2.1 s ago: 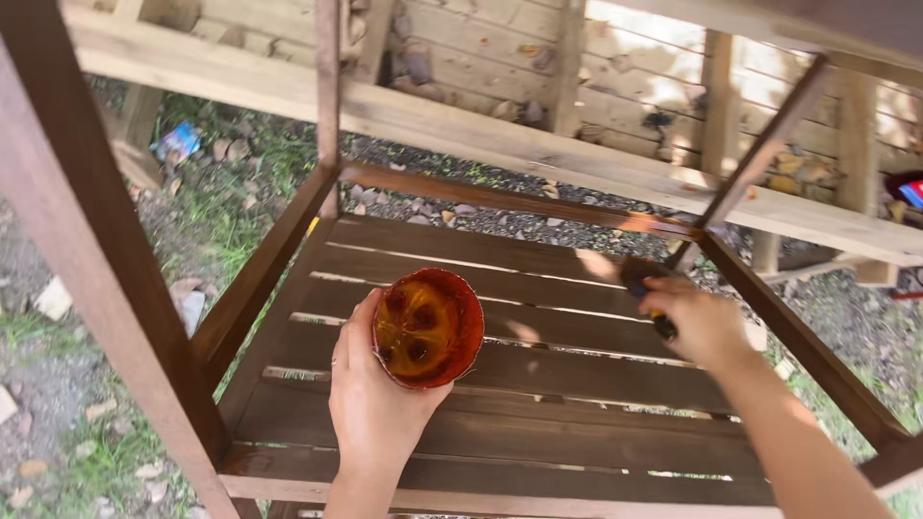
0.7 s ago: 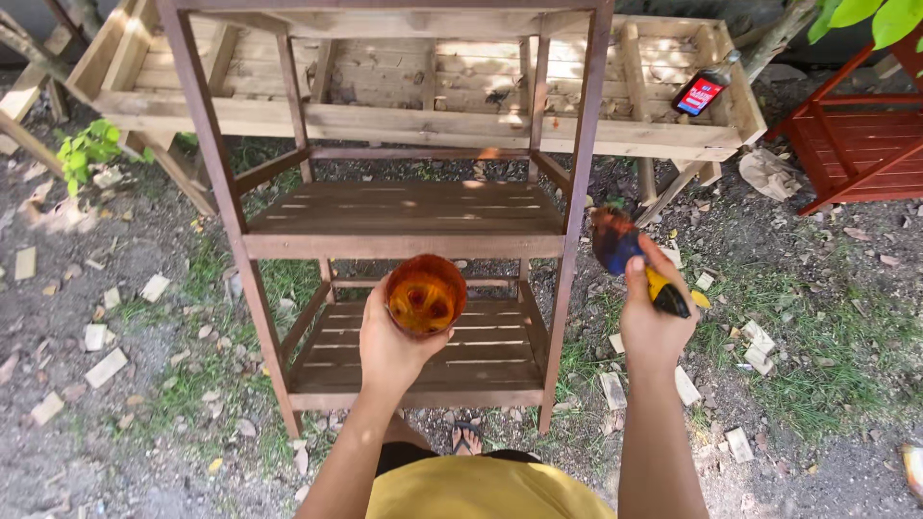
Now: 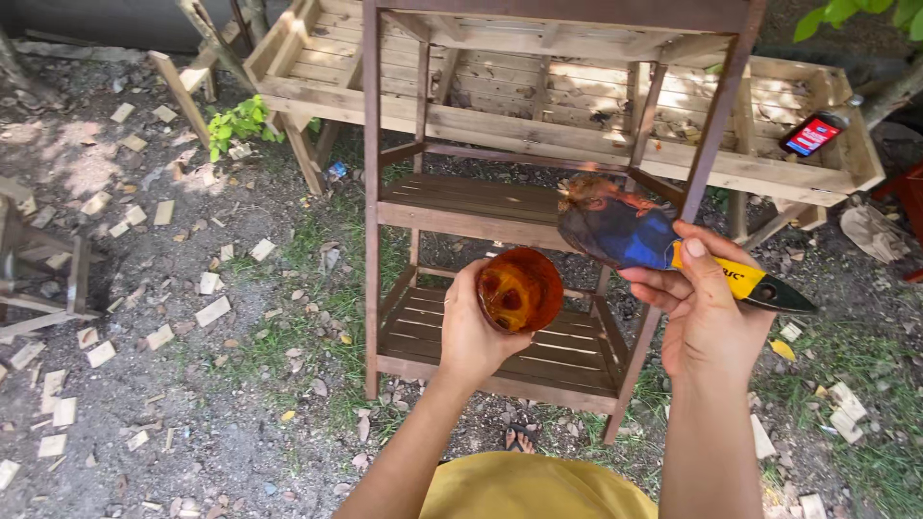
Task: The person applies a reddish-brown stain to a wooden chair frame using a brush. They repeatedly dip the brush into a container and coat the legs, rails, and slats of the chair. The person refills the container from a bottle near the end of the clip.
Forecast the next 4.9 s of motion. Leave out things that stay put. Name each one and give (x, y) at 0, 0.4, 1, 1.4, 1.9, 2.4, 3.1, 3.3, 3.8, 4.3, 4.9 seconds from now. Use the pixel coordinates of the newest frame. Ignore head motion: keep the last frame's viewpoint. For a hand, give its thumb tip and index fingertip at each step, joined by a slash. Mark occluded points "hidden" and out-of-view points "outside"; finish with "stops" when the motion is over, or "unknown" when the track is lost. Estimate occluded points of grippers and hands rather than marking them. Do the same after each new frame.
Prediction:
red-stained cut plastic bottle cup: (519, 291) (420, 300) (417, 292) (424, 289) (424, 249) (386, 186) (386, 276) (395, 297) (441, 340) (487, 359) (464, 358)
paintbrush with yellow, blue and black handle: (671, 251) (542, 299) (476, 308) (436, 296) (422, 268) (383, 215) (406, 295) (423, 320) (493, 366) (578, 398) (538, 389)
left hand: (529, 329)/(489, 261) (427, 340)/(390, 268) (434, 331)/(388, 254) (438, 313)/(396, 250) (436, 280)/(403, 213) (402, 223)/(354, 150) (392, 313)/(361, 233) (402, 330)/(372, 255) (449, 377)/(425, 296) (498, 392)/(467, 314) (467, 377)/(435, 337)
right hand: (691, 244)/(684, 233) (536, 299)/(550, 277) (461, 308)/(469, 290) (422, 304)/(427, 277) (405, 284)/(413, 252) (373, 235)/(372, 198) (401, 308)/(406, 287) (417, 331)/(427, 314) (486, 367)/(503, 356) (598, 396)/(601, 392) (532, 385)/(540, 376)

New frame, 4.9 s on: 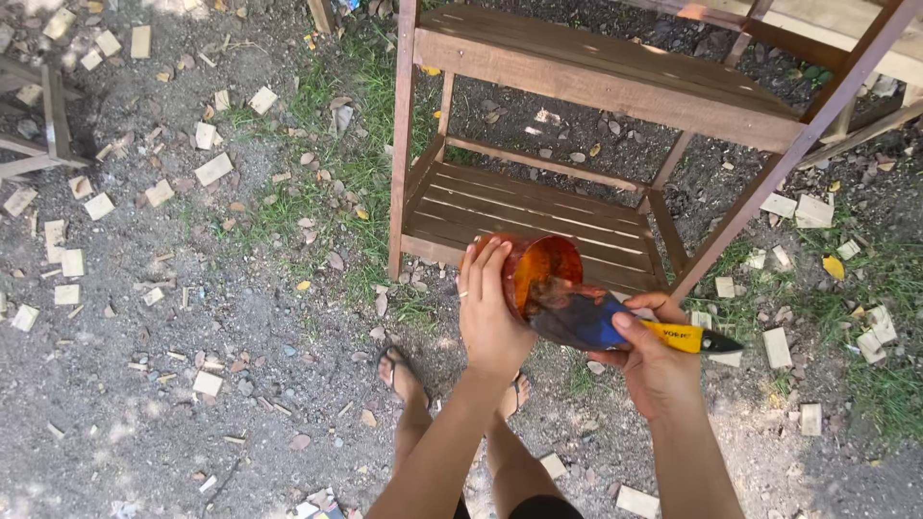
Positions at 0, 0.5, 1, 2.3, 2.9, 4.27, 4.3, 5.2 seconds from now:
red-stained cut plastic bottle cup: (537, 275) (422, 203) (431, 185) (424, 176) (411, 176) (382, 181) (381, 182) (372, 182)
paintbrush with yellow, blue and black handle: (629, 324) (499, 200) (486, 167) (458, 97) (458, 97) (461, 105) (461, 98) (458, 145)
left hand: (533, 299)/(502, 244) (447, 227)/(394, 194) (450, 201)/(406, 169) (439, 193)/(405, 157) (428, 192)/(394, 159) (405, 194)/(367, 169) (404, 194)/(366, 169) (395, 192)/(357, 167)
right hand: (622, 318)/(632, 307) (503, 199)/(507, 183) (482, 164)/(481, 150) (443, 91)/(451, 70) (453, 73)/(469, 63) (446, 94)/(460, 78) (446, 86)/(461, 70) (448, 135)/(464, 117)

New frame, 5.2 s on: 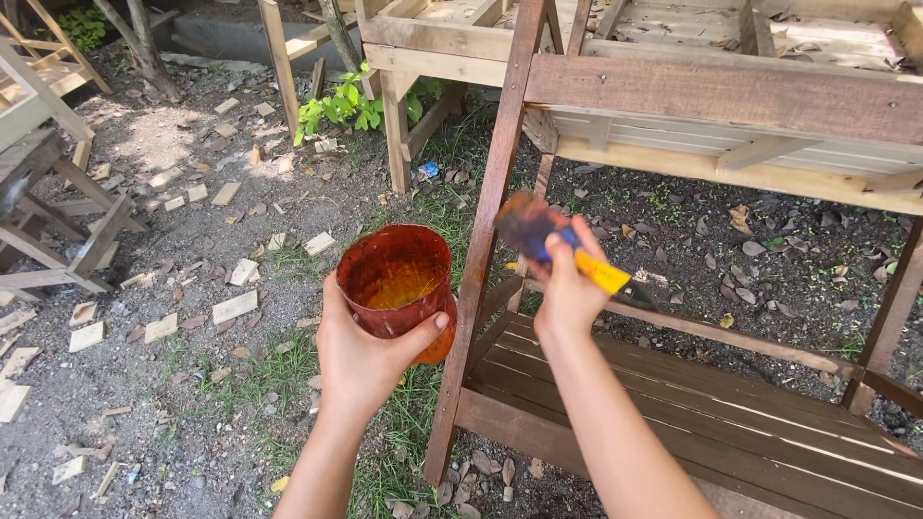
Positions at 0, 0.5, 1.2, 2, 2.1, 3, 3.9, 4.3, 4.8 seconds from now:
red-stained cut plastic bottle cup: (397, 288) (406, 283) (398, 284) (411, 272) (415, 274) (372, 265) (381, 260) (607, 308) (714, 345)
paintbrush with yellow, blue and black handle: (568, 254) (545, 325) (543, 298) (513, 351) (511, 339) (564, 283) (578, 209) (754, 303) (844, 240)
left hand: (441, 315)/(372, 258) (451, 313)/(381, 257) (445, 315)/(369, 261) (458, 305)/(382, 249) (459, 306)/(385, 250) (426, 288)/(348, 240) (432, 287)/(351, 236) (636, 361)/(561, 271) (750, 401)/(659, 306)
right hand: (553, 230)/(581, 207) (516, 305)/(535, 275) (513, 282)/(532, 254) (491, 339)/(503, 325) (483, 341)/(488, 331) (536, 280)/(547, 258) (552, 214)/(560, 179) (717, 297)/(739, 256) (816, 229)/(828, 191)

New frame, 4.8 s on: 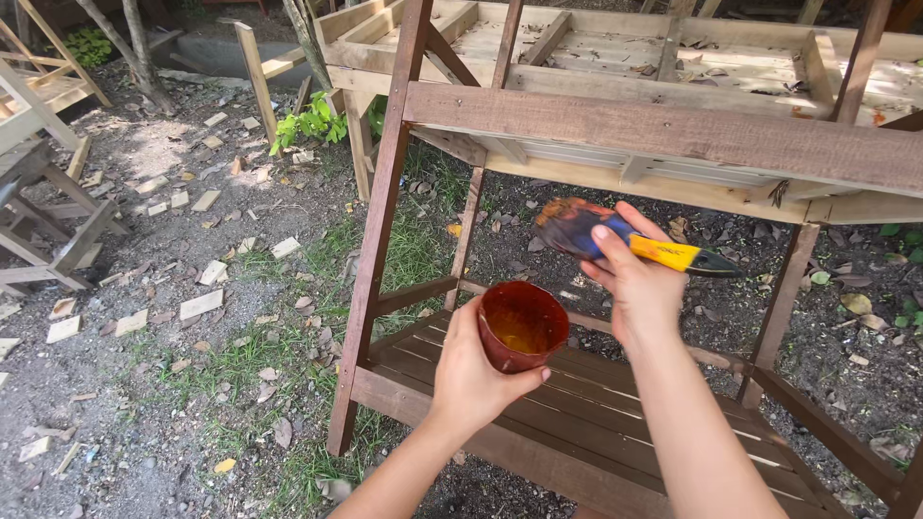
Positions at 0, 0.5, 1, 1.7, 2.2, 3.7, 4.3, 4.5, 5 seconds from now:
red-stained cut plastic bottle cup: (522, 327) (398, 328) (381, 334) (364, 332) (445, 339) (602, 206) (713, 344) (709, 366) (683, 395)
paintbrush with yellow, blue and black handle: (626, 242) (462, 170) (463, 176) (426, 300) (595, 268) (606, 244) (840, 463) outside outside
left hand: (544, 373)/(484, 295) (423, 360)/(373, 298) (403, 366)/(359, 303) (392, 367)/(331, 312) (462, 373)/(413, 298) (588, 228)/(580, 151) (711, 405)/(692, 292) (715, 420)/(687, 314) (680, 450)/(666, 336)
right hand: (598, 232)/(620, 202) (442, 143)/(467, 133) (449, 156)/(467, 141) (407, 293)/(423, 270) (559, 280)/(565, 228) (602, 256)/(584, 213) (818, 472)/(816, 427) outside/(914, 394) outside

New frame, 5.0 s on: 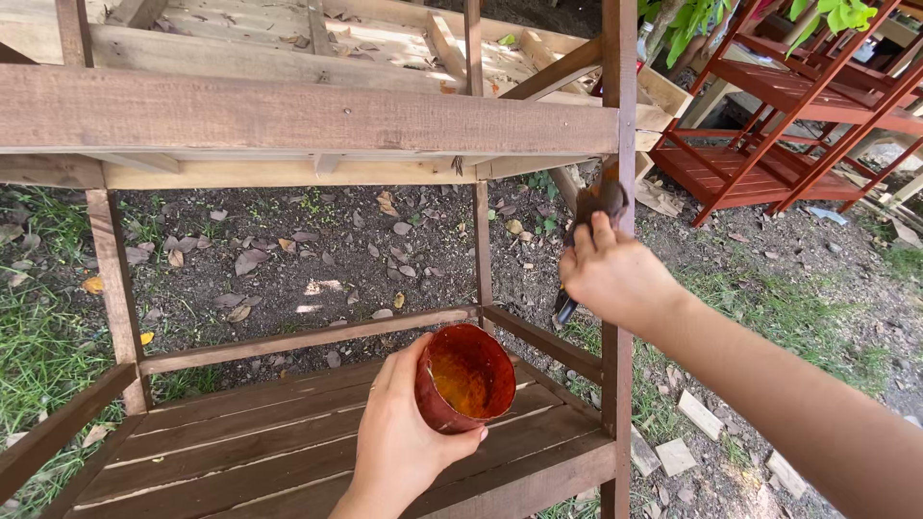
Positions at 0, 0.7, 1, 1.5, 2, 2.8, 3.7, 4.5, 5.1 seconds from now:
red-stained cut plastic bottle cup: (464, 379) (441, 364) (416, 361) (403, 381) (397, 357) (426, 379) (434, 390) (469, 397) (462, 390)
paintbrush with yellow, blue and black handle: (591, 238) (584, 244) (594, 266) (582, 289) (601, 300) (599, 372) (609, 381) (622, 375) (625, 444)
left hand: (481, 431)/(430, 329) (456, 418)/(416, 310) (426, 423)/(392, 307) (417, 446)/(384, 327) (413, 417)/(380, 312) (442, 440)/(411, 331) (446, 455)/(413, 336) (477, 470)/(442, 340) (472, 461)/(432, 334)
right hand: (591, 265)/(586, 247) (589, 257)/(584, 244) (601, 288)/(593, 272) (589, 310)/(582, 294) (601, 325)/(589, 296) (613, 393)/(588, 358) (607, 391)/(608, 373) (646, 394)/(608, 376) (623, 461)/(606, 444)

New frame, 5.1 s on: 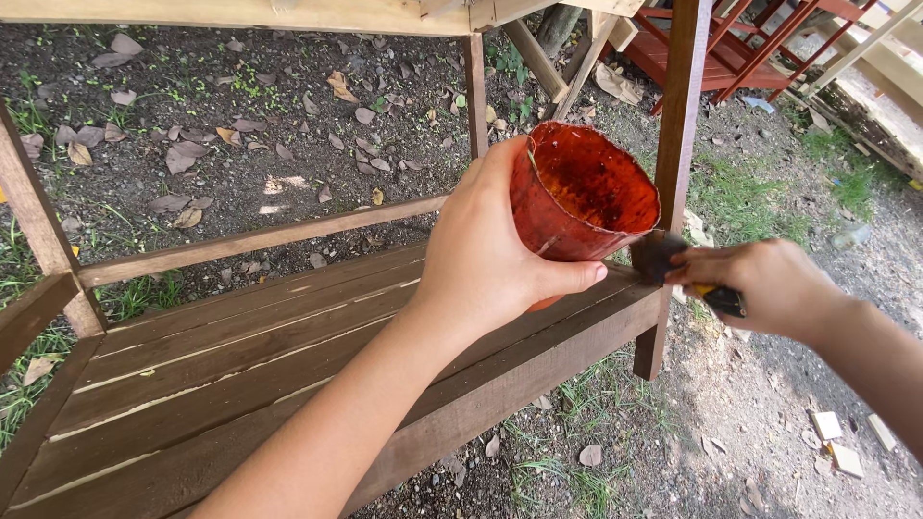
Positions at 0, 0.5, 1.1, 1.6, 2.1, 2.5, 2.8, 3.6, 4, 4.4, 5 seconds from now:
red-stained cut plastic bottle cup: (580, 199) (590, 206) (603, 205) (615, 204) (584, 188) (572, 204) (573, 209) (584, 215) (577, 171) (585, 209) (493, 378)
paintbrush with yellow, blue and black handle: (687, 274) (657, 269) (681, 257) (669, 267) (714, 237) (752, 324) (705, 173) (707, 62) (654, 187) (644, 216) (682, 302)
left hand: (598, 275)/(531, 140) (608, 287)/(548, 149) (619, 286)/(548, 139) (629, 288)/(563, 143) (609, 264)/(539, 123) (594, 274)/(539, 144) (594, 279)/(538, 149) (603, 269)/(552, 157) (609, 218)/(529, 120) (616, 264)/(540, 168) (497, 426)/(445, 323)
right hand: (684, 290)/(665, 279) (663, 279)/(658, 262) (663, 256)/(691, 246) (659, 265)/(653, 235) (709, 251)/(728, 250) (738, 327)/(735, 307) (721, 187)/(697, 182) (717, 87)/(700, 60) (673, 196)/(667, 195) (667, 242)/(644, 228) (692, 314)/(691, 281)

